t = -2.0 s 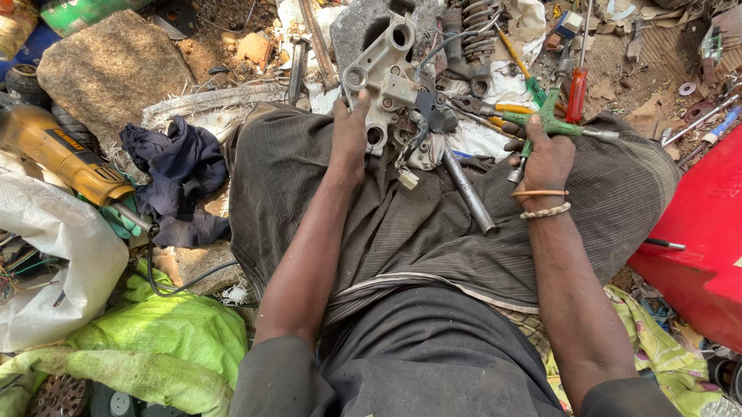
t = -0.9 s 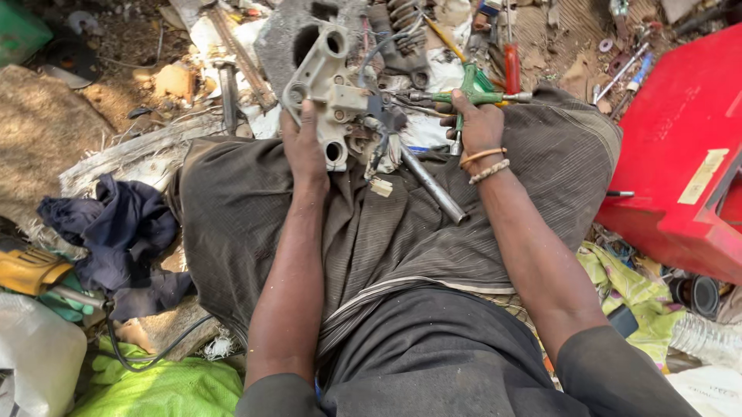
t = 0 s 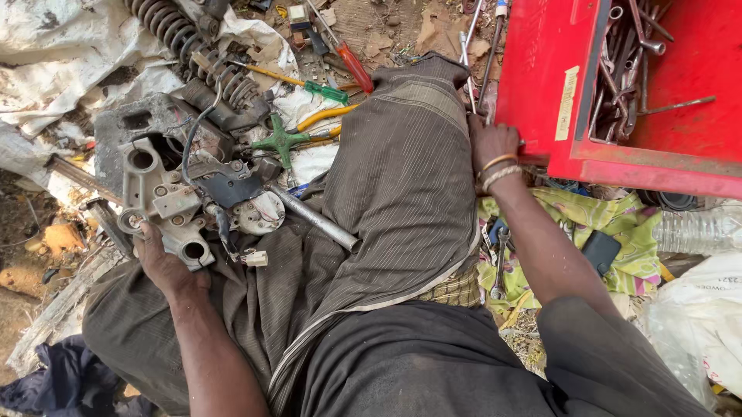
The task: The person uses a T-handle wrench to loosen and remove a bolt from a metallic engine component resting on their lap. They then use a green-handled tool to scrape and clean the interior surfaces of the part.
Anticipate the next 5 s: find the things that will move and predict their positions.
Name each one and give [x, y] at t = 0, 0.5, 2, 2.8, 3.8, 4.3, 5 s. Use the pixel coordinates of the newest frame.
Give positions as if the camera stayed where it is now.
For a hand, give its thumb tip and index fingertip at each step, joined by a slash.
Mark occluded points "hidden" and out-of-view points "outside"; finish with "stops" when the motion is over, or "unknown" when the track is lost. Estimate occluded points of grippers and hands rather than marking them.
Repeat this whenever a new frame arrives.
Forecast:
silver metal fork clamp with wired ignition switch: [168, 203] [172, 188] [134, 222] [120, 213] [151, 235] outside [145, 252]
long T-handle wrench with black grip: [499, 141] [510, 110] [99, 249] [132, 173] outside outside outside
left hand: [148, 229]/[153, 215] [149, 205]/[154, 186] [160, 191]/[189, 182] [171, 184]/[184, 191] [152, 217]/[140, 228] [150, 243]/[144, 227] [146, 190]/[125, 189]
right hand: [485, 127]/[480, 116] [503, 125]/[509, 123] [190, 116]/[211, 91] [206, 69]/[240, 60] [92, 318]/[138, 273] [54, 354]/outside [57, 312]/[65, 268]

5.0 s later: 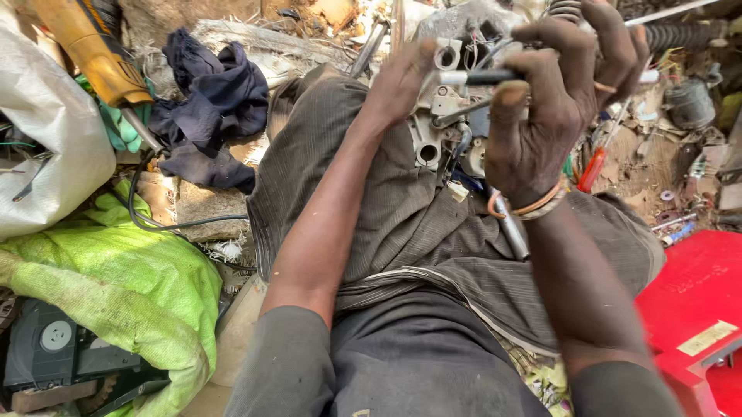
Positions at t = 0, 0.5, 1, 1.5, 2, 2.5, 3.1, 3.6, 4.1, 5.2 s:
silver metal fork clamp with wired ignition switch: [441, 107] [443, 108] [445, 103] [441, 97] [448, 98] [449, 95] [451, 99] [451, 96] [448, 97] [442, 97]
long T-handle wrench with black grip: [487, 93] [508, 91] [513, 69] [516, 64] [527, 102] [487, 68] [524, 83] [537, 56] [535, 32] [510, 42]
left hand: [450, 66]/[431, 45] [447, 80]/[428, 70] [453, 67]/[435, 67] [456, 68]/[439, 76] [456, 67]/[439, 74] [447, 65]/[433, 63] [450, 65]/[438, 75] [452, 65]/[435, 73] [447, 67]/[432, 73] [443, 69]/[428, 72]
right hand: [498, 102]/[505, 79] [505, 61]/outside [544, 15]/[557, 14] [583, 24]/[579, 18] [520, 51]/[528, 46] outside/[533, 21] outside/[633, 4] outside outside outside

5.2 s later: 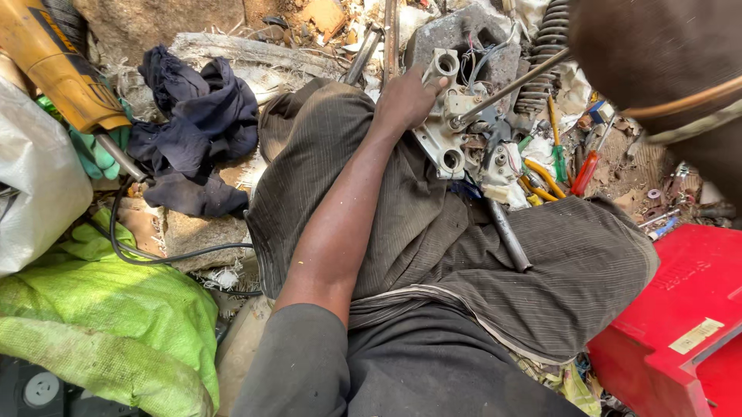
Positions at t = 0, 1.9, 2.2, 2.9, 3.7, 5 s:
silver metal fork clamp with wired ignition switch: [450, 114] [452, 108] [458, 108] [457, 105] [448, 107] [473, 116]
long T-handle wrench with black grip: [536, 73] [545, 62] [562, 73] hidden [523, 67] [647, 187]
left hand: [447, 80]/[431, 81] [450, 73]/[433, 72] [453, 75]/[432, 71] [453, 71]/[435, 70] [452, 76]/[433, 70] [454, 127]/[439, 134]
right hand: outside outside [721, 4]/[661, 11] unknown

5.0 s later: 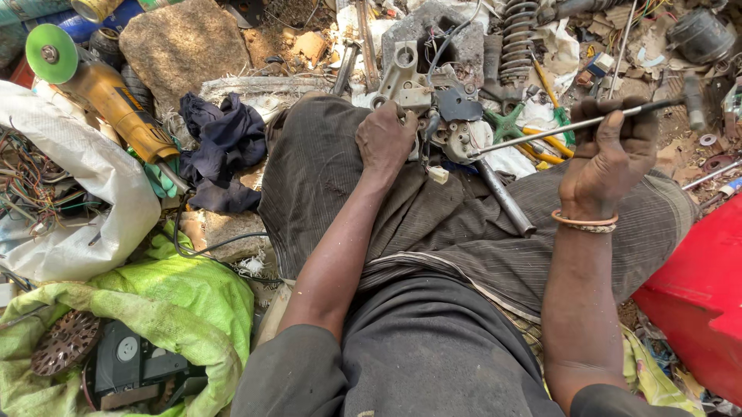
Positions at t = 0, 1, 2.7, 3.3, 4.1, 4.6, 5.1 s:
silver metal fork clamp with wired ignition switch: [409, 95] [396, 95] [429, 99] [446, 95] [441, 91] [431, 87] [425, 85]
long T-handle wrench with black grip: [591, 123] [547, 69] outside [537, 13] outside outside [530, 1]
left hand: [411, 113]/[400, 122] [298, 160]/[293, 150] [427, 68]/[402, 82] [435, 62]/[436, 77] [420, 70]/[415, 70] [412, 69]/[408, 66] [412, 52]/[410, 53]
right hand: [614, 114]/[626, 103] [681, 29]/[635, 19] outside outside [520, 98]/[505, 108] outside outside

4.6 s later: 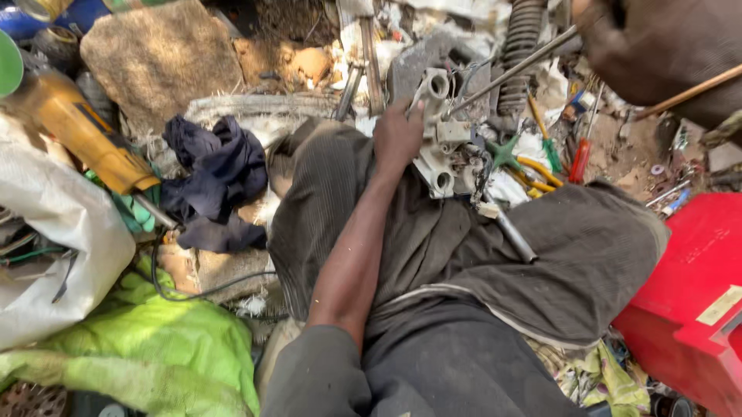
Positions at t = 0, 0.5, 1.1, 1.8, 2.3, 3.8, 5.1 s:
silver metal fork clamp with wired ignition switch: [439, 131] [434, 130] [467, 143] [466, 154] [467, 153] [456, 154] [456, 146]
long T-handle wrench with black grip: [527, 61] [546, 59] [592, 95] [600, 136] [592, 135] [572, 138] [676, 78]
left hand: [419, 113]/[411, 107] [420, 97]/[414, 96] [461, 104]/[444, 99] [470, 138]/[481, 124] [454, 131]/[477, 128] [443, 120]/[440, 91] [457, 110]/[449, 92]
right hand: outside/[610, 4] [623, 18]/[638, 34] [662, 60]/[665, 87] [660, 121]/[657, 133] [652, 119]/[644, 138] [640, 118]/[643, 131] outside/[732, 77]

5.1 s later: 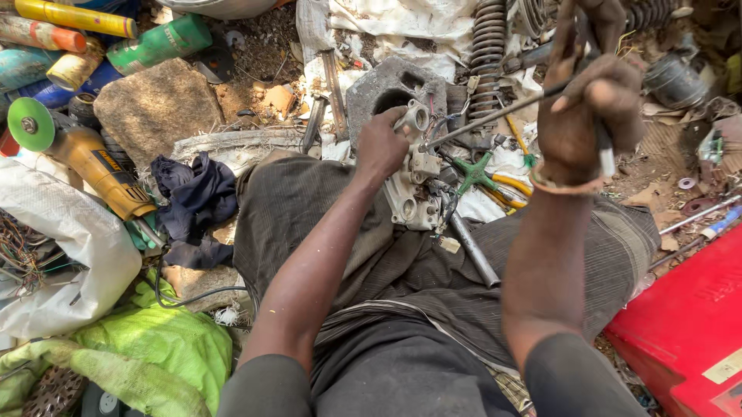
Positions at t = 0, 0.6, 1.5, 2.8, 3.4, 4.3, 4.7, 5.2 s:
long T-handle wrench with black grip: [522, 104] [536, 147] [521, 137] [522, 140] [541, 139] [523, 143] [539, 160] [537, 153]
left hand: [413, 128]/[408, 111] [412, 130]/[410, 113] [413, 133]/[409, 116] [409, 129]/[408, 119] [411, 129]/[410, 119] [429, 138]/[422, 109] [435, 192]/[444, 154] [432, 188]/[430, 155]
right hand: [610, 87]/[575, 101] [587, 124]/[604, 137] [598, 104]/[626, 62] [571, 125]/[584, 91] [607, 114]/[622, 128] [621, 137]/[626, 92] [594, 155]/[602, 150] [583, 136]/[634, 91]

